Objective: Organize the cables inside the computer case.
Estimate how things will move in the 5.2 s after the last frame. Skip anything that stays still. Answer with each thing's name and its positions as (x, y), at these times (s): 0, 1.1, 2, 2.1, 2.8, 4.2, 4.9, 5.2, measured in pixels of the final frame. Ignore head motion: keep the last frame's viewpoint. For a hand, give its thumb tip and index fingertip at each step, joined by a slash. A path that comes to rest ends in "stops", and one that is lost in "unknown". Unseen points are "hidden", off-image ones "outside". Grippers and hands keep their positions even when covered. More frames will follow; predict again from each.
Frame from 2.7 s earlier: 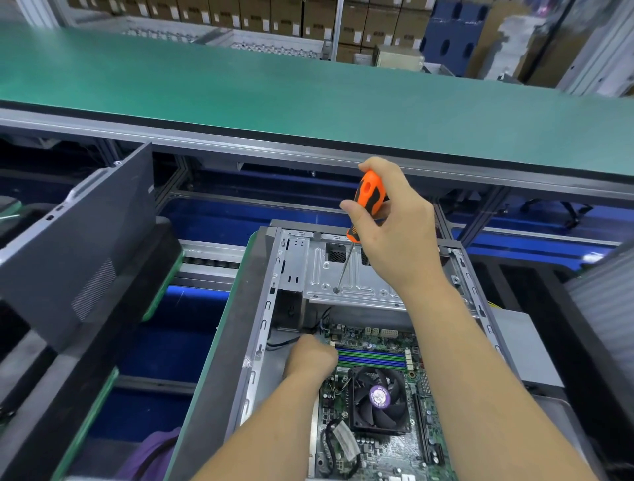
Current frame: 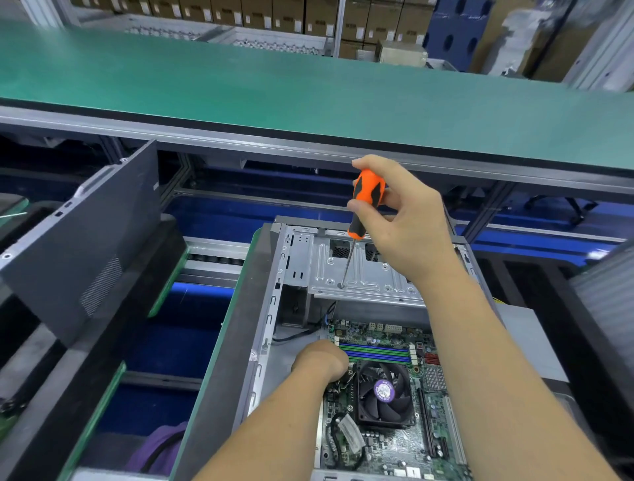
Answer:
left hand: (322, 362)/(321, 367) (332, 360)/(326, 358) (343, 274)/(345, 276) (344, 273)/(348, 275) (351, 273)/(350, 273) (317, 376)/(321, 383) (320, 361)/(329, 334) (319, 361)/(327, 319)
right hand: (350, 202)/(350, 165) (350, 202)/(356, 160) (355, 203)/(359, 152) (349, 200)/(355, 153) (352, 193)/(358, 156) (357, 210)/(361, 166) (360, 207)/(366, 161) (360, 207)/(366, 160)

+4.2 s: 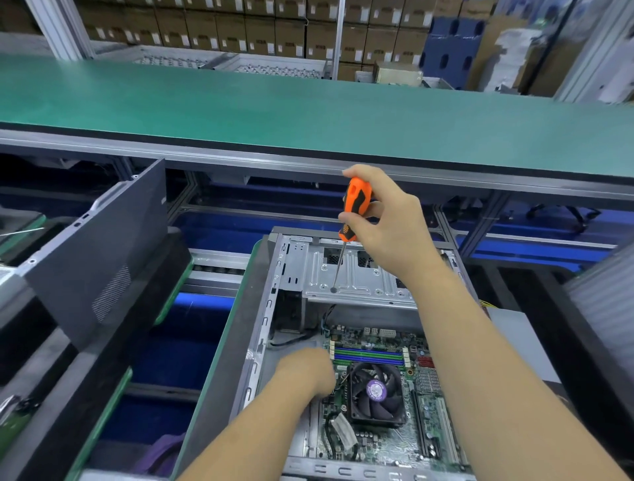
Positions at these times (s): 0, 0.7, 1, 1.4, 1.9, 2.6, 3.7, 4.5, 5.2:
left hand: (312, 376)/(317, 383) (316, 362)/(325, 337) (315, 362)/(323, 323) (317, 361)/(321, 328) stops

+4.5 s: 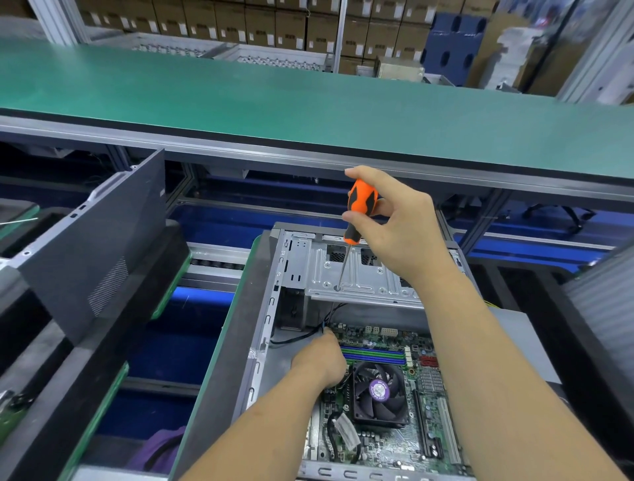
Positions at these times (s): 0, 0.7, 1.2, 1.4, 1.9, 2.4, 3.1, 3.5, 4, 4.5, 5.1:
right hand: (346, 214)/(347, 171) (352, 206)/(350, 167) (346, 199)/(346, 162) (335, 199)/(340, 169) (339, 200)/(337, 165) (342, 201)/(343, 161) (346, 203)/(345, 164) stops

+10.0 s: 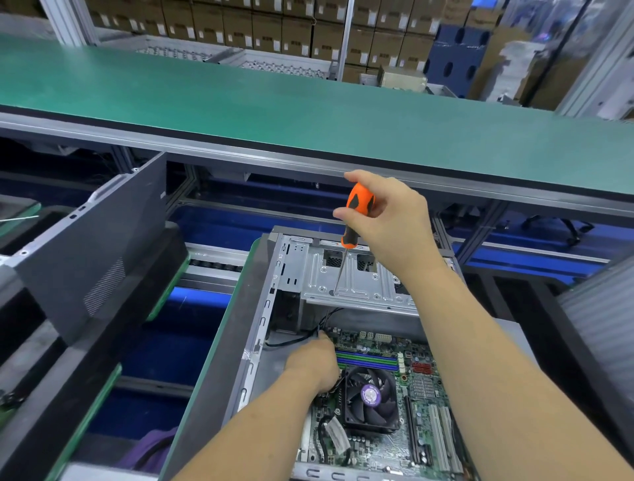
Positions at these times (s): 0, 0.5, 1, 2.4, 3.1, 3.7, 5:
left hand: (312, 364)/(318, 324) (315, 361)/(319, 323) (314, 363)/(319, 324) (322, 364)/(323, 363) (324, 360)/(325, 363) stops

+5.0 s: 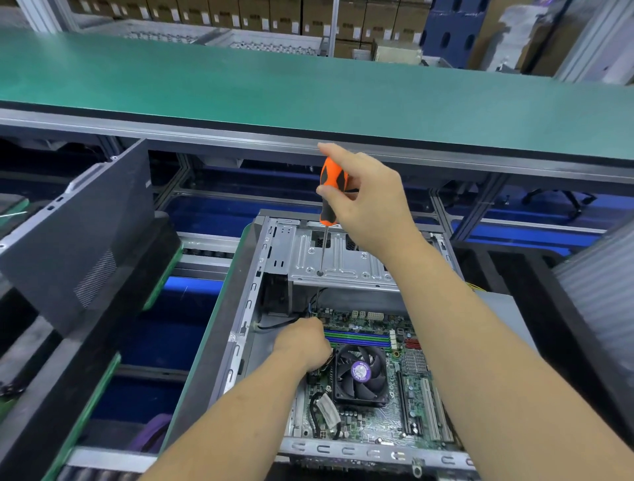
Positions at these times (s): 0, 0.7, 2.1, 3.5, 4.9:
orange and black screwdriver: (330, 203) (330, 208) (368, 124) (509, 294) hidden
left hand: (317, 340)/(314, 344) (317, 340)/(314, 345) (309, 343)/(312, 347) (507, 281)/(525, 274) (476, 339)/(475, 320)
right hand: (321, 187)/(321, 146) (320, 190)/(320, 156) (351, 122)/(356, 131) (490, 235)/(482, 256) (457, 356)/(453, 369)

